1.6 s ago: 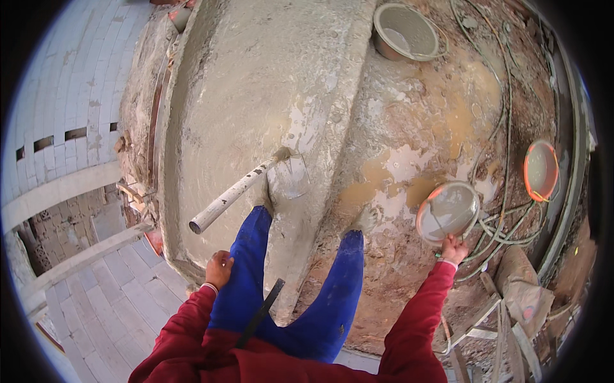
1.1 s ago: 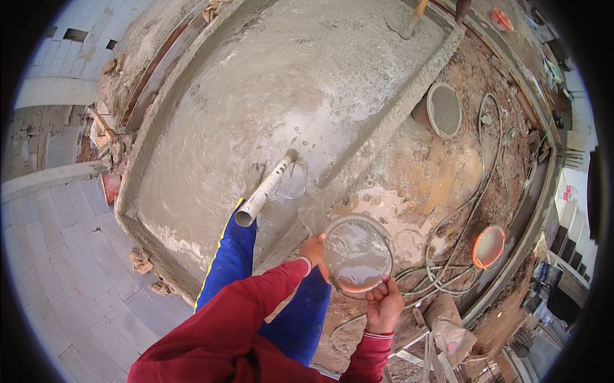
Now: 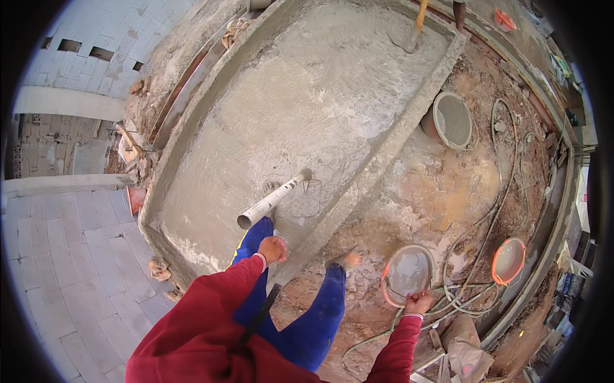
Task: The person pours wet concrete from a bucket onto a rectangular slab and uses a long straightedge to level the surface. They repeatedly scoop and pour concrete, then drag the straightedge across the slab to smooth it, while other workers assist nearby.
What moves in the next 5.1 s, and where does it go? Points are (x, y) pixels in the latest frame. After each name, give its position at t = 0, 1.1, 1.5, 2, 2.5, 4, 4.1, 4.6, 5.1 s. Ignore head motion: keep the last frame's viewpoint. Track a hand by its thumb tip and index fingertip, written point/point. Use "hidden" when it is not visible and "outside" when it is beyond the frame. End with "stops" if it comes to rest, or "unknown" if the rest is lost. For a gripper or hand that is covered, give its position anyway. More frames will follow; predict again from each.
orange plastic bucket: (408, 275) (419, 269) stops
left hand: (287, 245)/(286, 248) (210, 213)/(212, 216) (204, 212)/(202, 212) (175, 194)/(177, 192) (186, 200)/(187, 202) (163, 85)/(166, 86) (166, 74)/(170, 75) (187, 49)/(190, 49) (218, 23)/(219, 25)
right hand: (427, 289)/(424, 289) (369, 283)/(368, 283) (331, 254)/(332, 258) (304, 218)/(308, 220) (310, 222)/(308, 227) (238, 82)/(237, 86) (253, 71)/(250, 75) outside outside

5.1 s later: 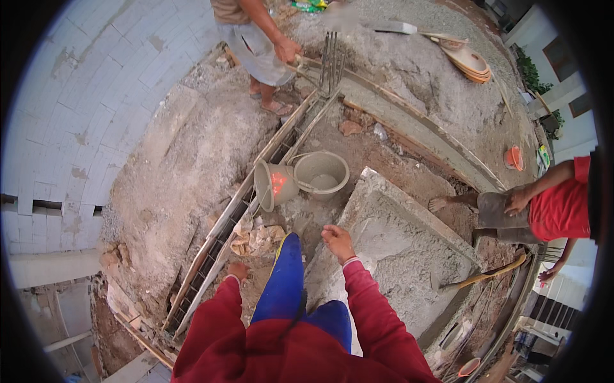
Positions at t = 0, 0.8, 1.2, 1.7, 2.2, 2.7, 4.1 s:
cement-coated bucket with wire handle: (321, 175) (326, 171) (360, 166) (451, 251) (441, 298) (463, 308) (365, 331)
cement-coated bucket with orange patch: (274, 185) (280, 183) (270, 196) (250, 197) (280, 176) (327, 170) (395, 190)
left hand: (245, 258)/(246, 259) (256, 223)/(251, 223) (259, 199)/(256, 198) (241, 188)/(240, 190) (309, 163)/(309, 165) (363, 140)/(361, 142) (410, 199)/(413, 188)
right hand: (324, 232)/(324, 229) (308, 167)/(312, 174) (405, 179)/(395, 189) (469, 246)/(457, 252) (473, 308)/(465, 310) (485, 318)/(474, 318) (369, 354)/(366, 350)

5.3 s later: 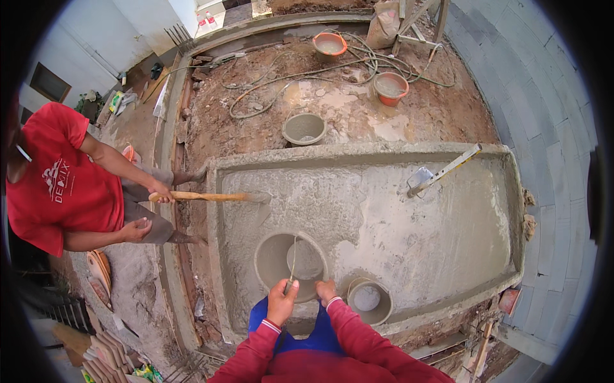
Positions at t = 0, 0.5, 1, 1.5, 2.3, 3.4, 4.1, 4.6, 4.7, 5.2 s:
cement-coated bucket with orange patch: (291, 265) (298, 234) (351, 197) (259, 210) (205, 287) (213, 379) (236, 363) outside stops
left hand: (297, 282)/(295, 288) (307, 241)/(302, 251) (363, 206)/(362, 214) (264, 218)/(267, 225) (212, 289)/(214, 297) outside (245, 382)/(244, 381) outside (243, 374)/(245, 374) (292, 290)/(291, 287)
right hand: (315, 282)/(326, 275) (322, 263)/(329, 262) (392, 223)/(406, 215) (306, 223)/(315, 208) (275, 289)/(275, 287) (252, 297)/(254, 285) (268, 291)/(275, 283) (282, 291)/(289, 285) (285, 296)/(292, 291) (389, 311)/(398, 311)

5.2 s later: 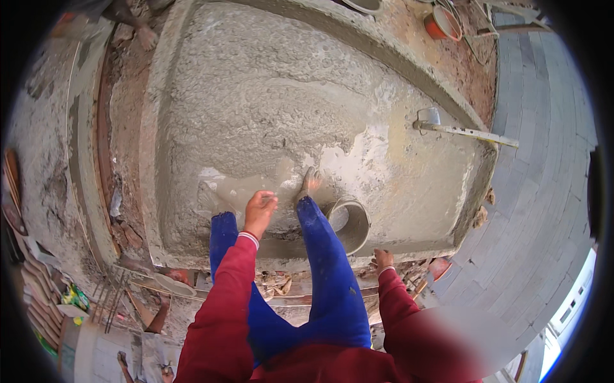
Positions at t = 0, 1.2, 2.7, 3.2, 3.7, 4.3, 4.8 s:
cement-coated bucket with wire handle: (346, 226) (376, 162) (202, 132) (202, 228) (146, 353) (160, 290) (160, 287)
left hand: (276, 200)/(273, 195) (400, 180)/(391, 188) (210, 161)/(201, 175) (200, 265)/(206, 280) (166, 362)/(174, 365) (173, 303)/(173, 302) (176, 303)/(183, 297)
right hand: (375, 250)/(379, 249) (368, 191)/(369, 191) (242, 167)/(245, 157) (266, 210)/(260, 196) (260, 227)/(265, 206) (279, 199)/(287, 178) (237, 253)/(243, 241)

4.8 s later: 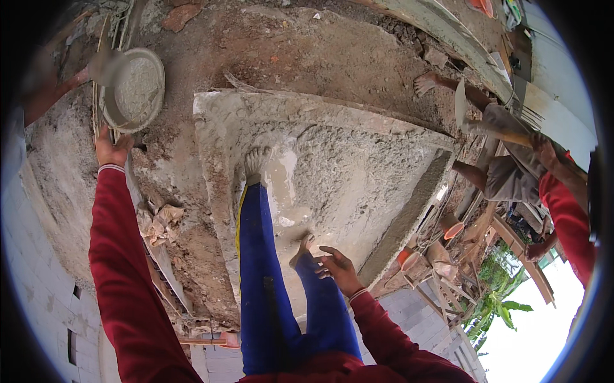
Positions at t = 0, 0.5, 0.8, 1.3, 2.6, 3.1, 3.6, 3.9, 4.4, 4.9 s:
cement-coated bucket with orange patch: hidden hidden hidden hidden (227, 2) (259, 54) (368, 237) (367, 270) (400, 242) (432, 188)
left hand: (108, 125)/(115, 130) (193, 234)/(198, 237) (219, 271)/(222, 265) (238, 260)/(241, 252) (251, 36)/(240, 34) (415, 103)/(399, 74) (395, 297)/(395, 289) (379, 270)/(376, 267) (396, 218)/(391, 219) (432, 181)/(425, 178)
right hand: (324, 258)/(320, 250) (343, 291)/(346, 281) (351, 303)/(351, 301) (370, 290)/(369, 286) (322, 283)/(316, 283) (362, 243)/(361, 228) (352, 258)/(347, 250) (348, 273)/(346, 278) (374, 239)/(384, 249) (390, 174)/(400, 183)

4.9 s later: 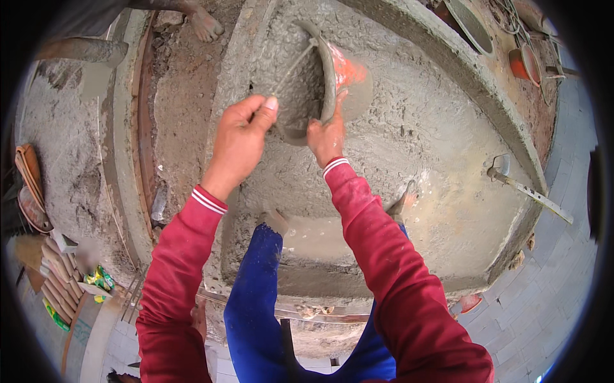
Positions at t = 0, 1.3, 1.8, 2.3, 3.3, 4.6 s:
cement-coated bucket with wire handle: (152, 335) (152, 335) (152, 335) (169, 278) (153, 290) (483, 264)
cement-coated bucket with orange patch: (321, 83) outside (190, 311) (184, 304) (184, 304) hidden
left hand: (286, 100)/(277, 123) (223, 378)/(229, 378) (213, 301)/(217, 302) (181, 266)/(186, 263) (171, 289)/(171, 288) (457, 246)/(444, 244)
right hand: (319, 122)/(350, 94) (315, 302)/(322, 278) (326, 293)/(344, 275) (307, 310)/(323, 296) (284, 309)/(291, 295) (447, 251)/(461, 246)

